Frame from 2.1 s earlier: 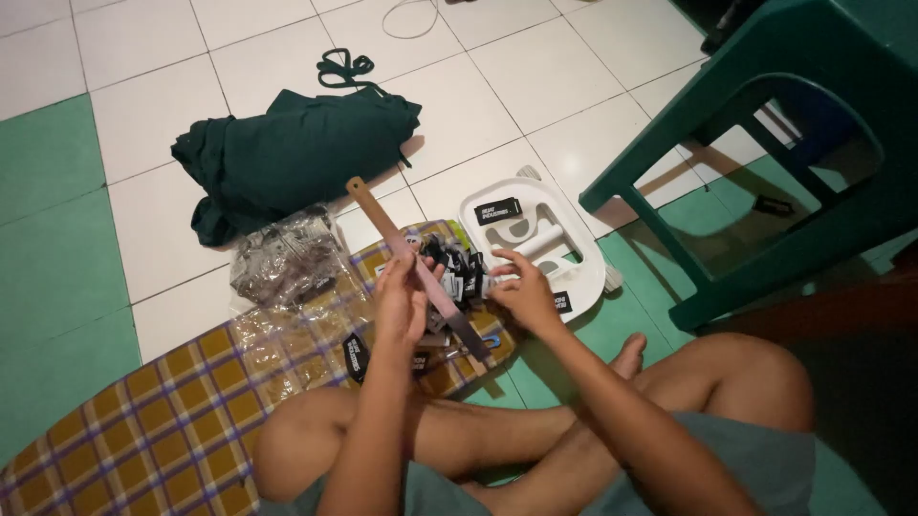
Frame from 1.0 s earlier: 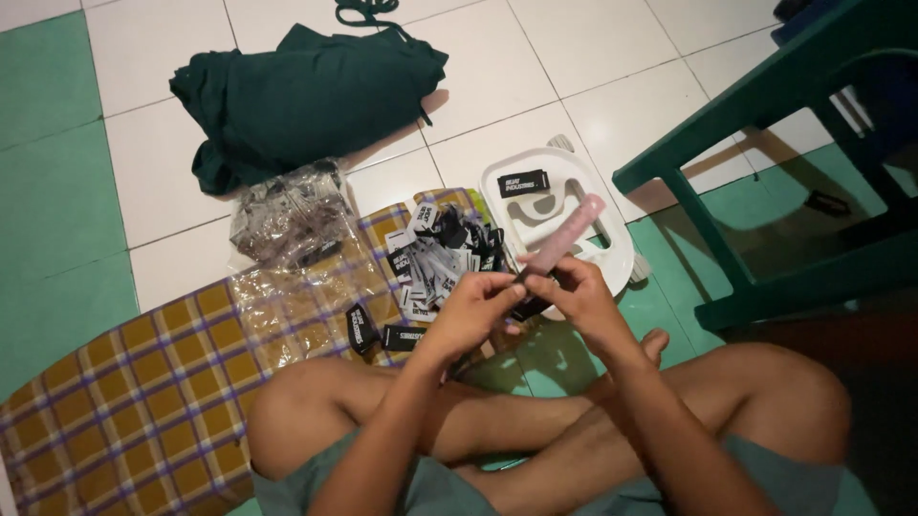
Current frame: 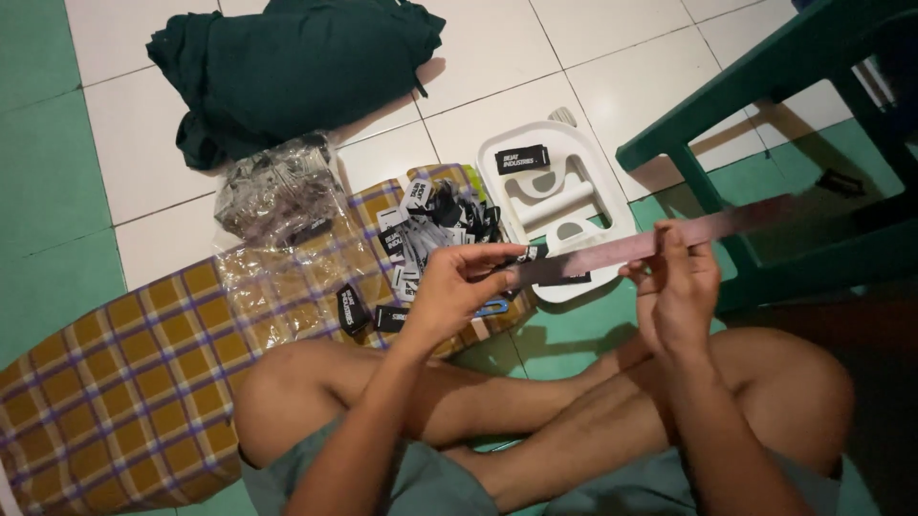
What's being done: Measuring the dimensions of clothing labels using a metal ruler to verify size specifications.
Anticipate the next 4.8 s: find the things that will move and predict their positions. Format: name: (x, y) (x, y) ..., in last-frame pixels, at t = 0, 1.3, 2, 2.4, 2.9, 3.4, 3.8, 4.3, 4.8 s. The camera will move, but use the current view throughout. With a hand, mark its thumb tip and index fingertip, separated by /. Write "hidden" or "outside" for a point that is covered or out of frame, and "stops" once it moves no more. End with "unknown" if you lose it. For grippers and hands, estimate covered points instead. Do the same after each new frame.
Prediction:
metal ruler: (653, 244) (641, 282) (635, 282) (647, 278) (651, 270) (670, 283) (676, 283) stops
black clothing label: (519, 258) (490, 248) (503, 249) (523, 256) (544, 275) stops
left hand: (520, 281)/(522, 245) (499, 262)/(489, 247) (503, 258)/(520, 260) (511, 262)/(518, 246) (520, 264)/(533, 249) stops
right hand: (675, 229)/(662, 225) (573, 276)/(580, 248) (580, 270)/(579, 261) (586, 268)/(588, 245) (598, 270)/(571, 230) (590, 267)/(592, 238) (587, 265)/(596, 252) (587, 266)/(599, 256) (601, 266)/(606, 258)

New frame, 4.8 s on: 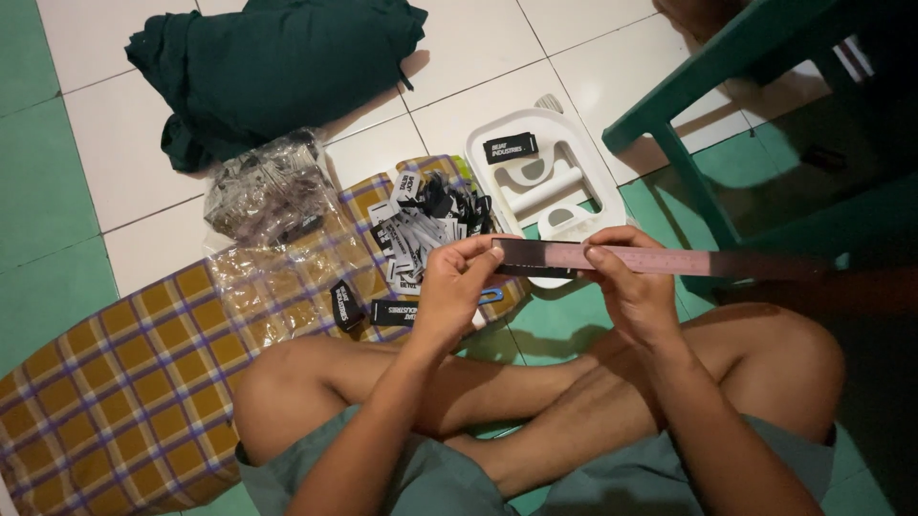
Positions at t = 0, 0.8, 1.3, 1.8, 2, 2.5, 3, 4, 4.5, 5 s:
metal ruler: (667, 261) (667, 262) (669, 263) (683, 267) (676, 270) (681, 266) (683, 270) (677, 273) (675, 275) (667, 280)
black clothing label: (536, 267) (536, 268) (538, 269) (526, 305) (521, 304) (517, 256) (514, 260) (505, 265) (506, 273) (510, 274)
left hand: (503, 249)/(516, 236) (506, 249)/(520, 237) (507, 249)/(521, 237) (510, 287)/(523, 262) (515, 317)/(522, 310) (493, 272)/(496, 254) (507, 273)/(511, 242) (501, 266)/(504, 249) (508, 261)/(508, 242) (509, 246)/(510, 229)
right hand: (590, 248)/(595, 240) (586, 250)/(593, 238) (583, 251)/(593, 240) (562, 281)/(568, 268) (554, 290)/(553, 279) (580, 262)/(586, 249) (578, 257)/(585, 250) (580, 256)/(588, 247) (590, 254)/(596, 247) (586, 254)/(595, 250)

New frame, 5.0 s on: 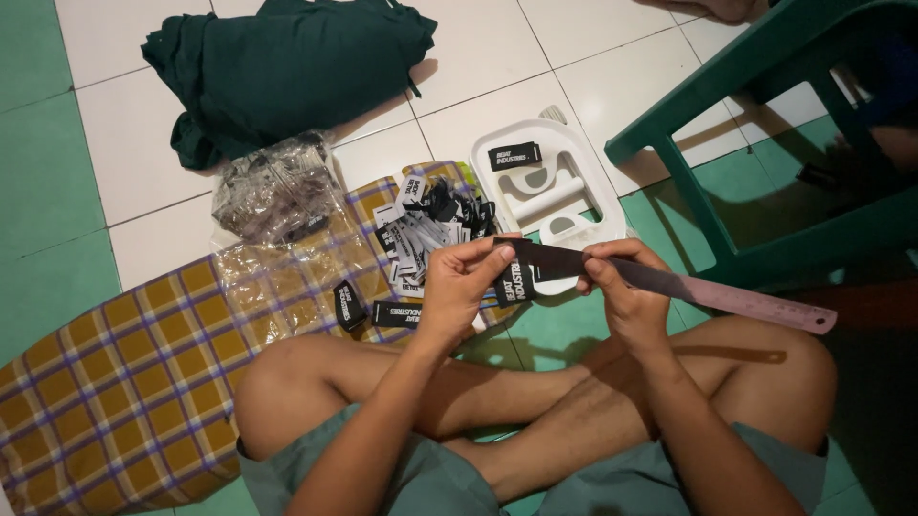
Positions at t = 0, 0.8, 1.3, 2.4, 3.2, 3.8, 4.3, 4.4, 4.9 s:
metal ruler: (667, 285) (673, 281) (670, 281) (502, 135) (486, 120) (475, 122) (467, 131) (464, 133) (445, 116)
black clothing label: (514, 275) (505, 265) (509, 265) (384, 217) (360, 210) stops
pile of black and white labels: (432, 229) (432, 229) (432, 229) (432, 229) (432, 229) (412, 240) (418, 240) (415, 242) (456, 225)
black clothing label: (515, 156) (515, 156) (515, 156) (508, 166) (460, 219) hidden hidden hidden hidden
black clothing label: (556, 267) (556, 267) (556, 267) (517, 186) hidden hidden hidden hidden hidden
left hand: (513, 248)/(515, 232) (515, 256)/(517, 247) (516, 254)/(521, 240) (356, 199)/(359, 201) (328, 196)/(331, 195) stops
right hand: (588, 258)/(596, 256) (586, 258)/(595, 248) (589, 258)/(595, 248) (523, 180)/(523, 172) (449, 232)/(461, 215) (412, 258)/(428, 180) (421, 258)/(414, 223) (427, 251)/(422, 222) (463, 223)/(475, 178)

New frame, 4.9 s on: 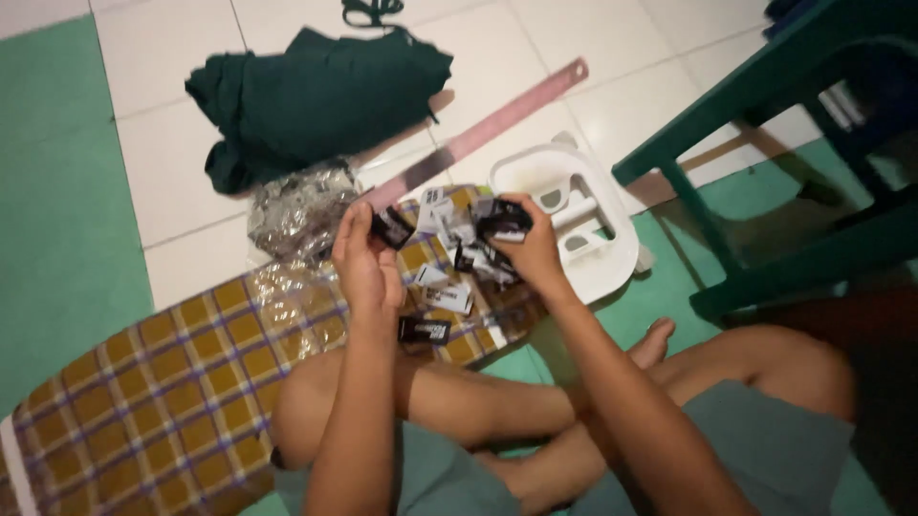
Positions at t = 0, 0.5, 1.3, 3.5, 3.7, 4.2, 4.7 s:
metal ruler: (470, 140) (481, 162) (447, 207) hidden (524, 205) (486, 156) (492, 161)
black clothing label: (390, 225) (402, 229) (421, 247) hidden (432, 257) (392, 225) (398, 224)
pile of black and white labels: (485, 239) (517, 246) (731, 164) hidden hidden hidden hidden
left hand: (361, 214)/(363, 210) (381, 209)/(381, 208) (405, 220)/(398, 220) unknown
right hand: (485, 239)/(497, 197) (501, 255)/(516, 202) (612, 172)/(647, 90) outside (646, 290)/(641, 241) (425, 259)/(434, 195) (438, 243)/(426, 235)

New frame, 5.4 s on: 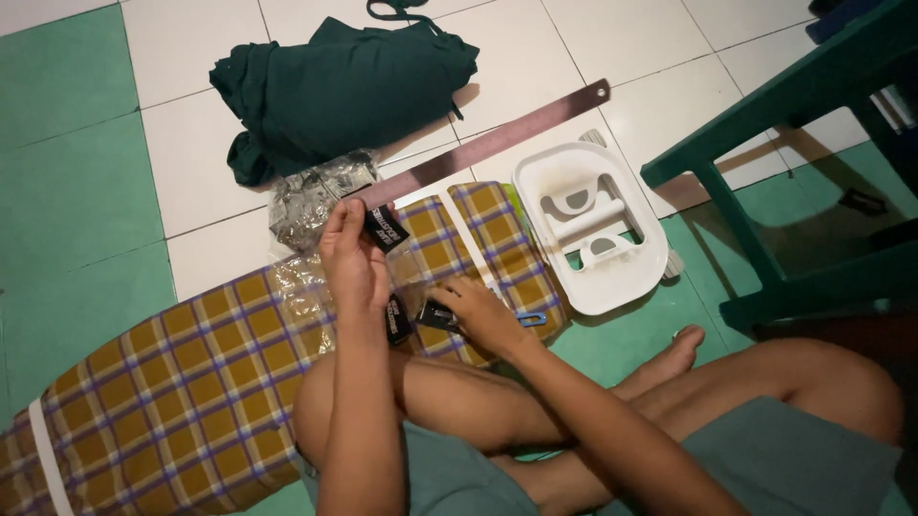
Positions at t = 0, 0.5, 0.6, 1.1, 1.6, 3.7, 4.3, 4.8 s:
metal ruler: (480, 148) (487, 152) (489, 156) (484, 154) (495, 160) hidden hidden hidden
black clothing label: (383, 226) (393, 226) (396, 227) (396, 231) (410, 230) outside hidden hidden
small bunch of clothing labels: (442, 314) (422, 313) (409, 311) (438, 316) (516, 330) hidden hidden outside
blue thread snips: (525, 318) (525, 318) (525, 318) (525, 318) (508, 329) outside hidden outside
left hand: (353, 203)/(355, 203) (367, 202)/(368, 202) (368, 205)/(368, 204) (368, 206)/(370, 208) (383, 208)/(386, 209) unknown
right hand: (448, 312)/(432, 297) (416, 340)/(393, 326) (420, 329)/(408, 322) (455, 337)/(439, 333) (534, 348)/(515, 306) outside unknown

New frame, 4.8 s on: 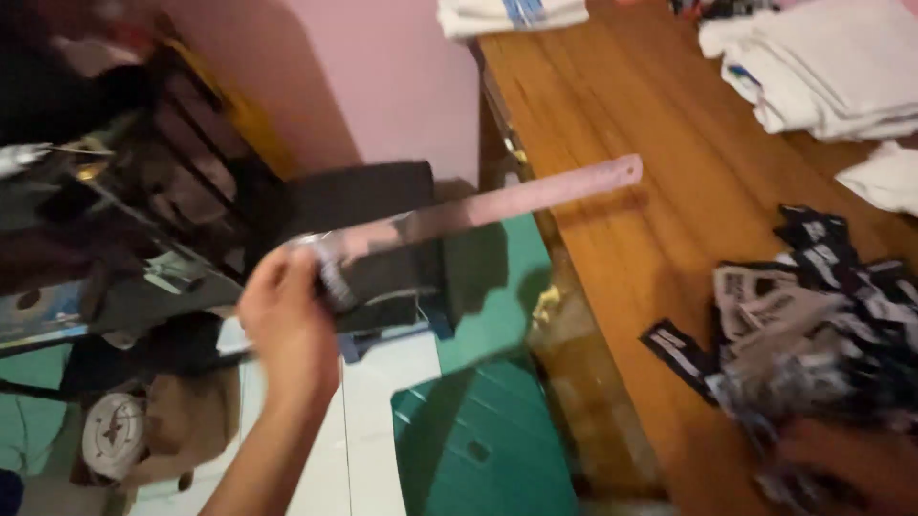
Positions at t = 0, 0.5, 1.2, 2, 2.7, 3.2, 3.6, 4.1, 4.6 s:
metal ruler: (466, 214) (664, 206) (651, 219) (715, 204) (704, 217) (690, 220) (694, 212) stops
black clothing label: (330, 275) (560, 156) (565, 170) (610, 152) (594, 153) (589, 158) (581, 164) stops
small bunch of clothing labels: (789, 484) (738, 476) hidden hidden hidden hidden (742, 449) (754, 435) (742, 406)
blue thread snips: (760, 430) (733, 468) hidden hidden hidden hidden (731, 412) (707, 396) (689, 354)
left hand: (313, 260)/(317, 258) (568, 144)/(574, 134) (602, 141)/(591, 132) (647, 119)/(652, 106) (659, 146)/(647, 124) (656, 245)/(674, 185) (662, 249)/(687, 188) (655, 252)/(685, 182) (665, 242)/(702, 215)
right hand: (773, 479)/(788, 486) (756, 495)/(712, 449) (747, 461)/(707, 422) (740, 438)/(730, 456) (745, 411)/(753, 436) (718, 484)/(704, 441) (727, 455)/(720, 417) (726, 429)/(718, 388) (688, 406)/(771, 375)

